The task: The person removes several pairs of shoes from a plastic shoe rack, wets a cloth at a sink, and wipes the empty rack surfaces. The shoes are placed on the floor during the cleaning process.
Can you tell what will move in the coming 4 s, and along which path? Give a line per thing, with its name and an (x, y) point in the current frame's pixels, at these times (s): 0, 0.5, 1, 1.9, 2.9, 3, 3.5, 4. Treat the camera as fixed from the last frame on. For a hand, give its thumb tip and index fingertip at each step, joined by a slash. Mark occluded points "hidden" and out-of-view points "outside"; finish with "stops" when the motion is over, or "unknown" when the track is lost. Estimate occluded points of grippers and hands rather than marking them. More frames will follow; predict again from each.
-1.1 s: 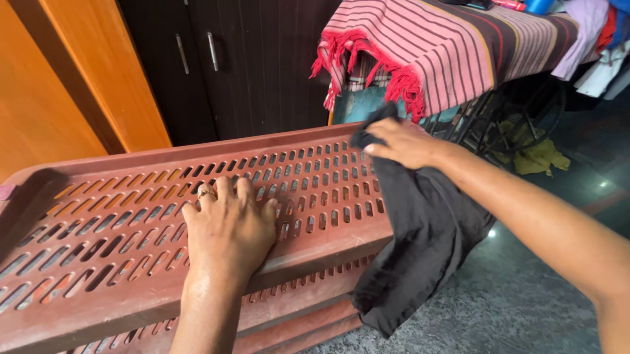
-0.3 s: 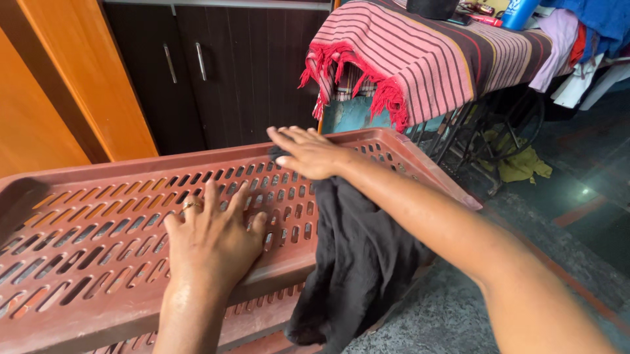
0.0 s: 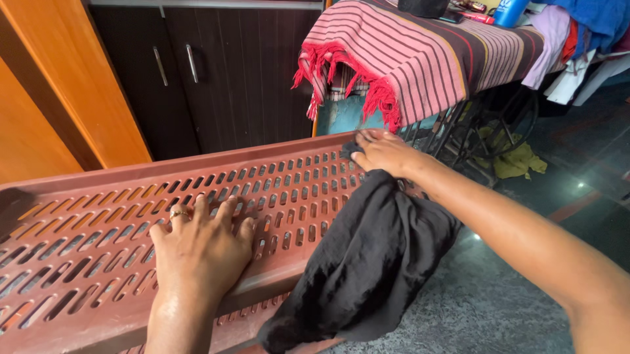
black cloth: (366, 251) (389, 265) (417, 236) (416, 256) (420, 247) (420, 247) (425, 240) (340, 298)
left hand: (246, 218)/(230, 190) (247, 223)/(225, 196) (247, 217)/(225, 195) (247, 222)/(230, 195) (245, 219)/(226, 203) (244, 219)/(229, 198) (242, 219)/(228, 203) (186, 229)/(186, 225)
right hand: (353, 155)/(357, 136) (354, 200)/(330, 180) (370, 147)/(372, 124) (359, 140)/(360, 137) (350, 157)/(342, 142) (338, 172)/(324, 159) (351, 158)/(339, 143) (228, 266)/(221, 237)

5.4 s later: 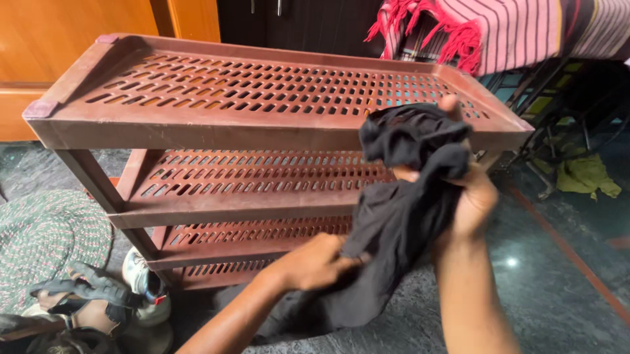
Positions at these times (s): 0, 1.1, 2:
black cloth: (394, 216) (273, 267) (279, 263)
left hand: (354, 258)/(360, 241) (286, 190)/(286, 212) (278, 216)/(279, 214)
right hand: (463, 163)/(451, 102) (295, 275)/(282, 225) (330, 244)/(327, 197)

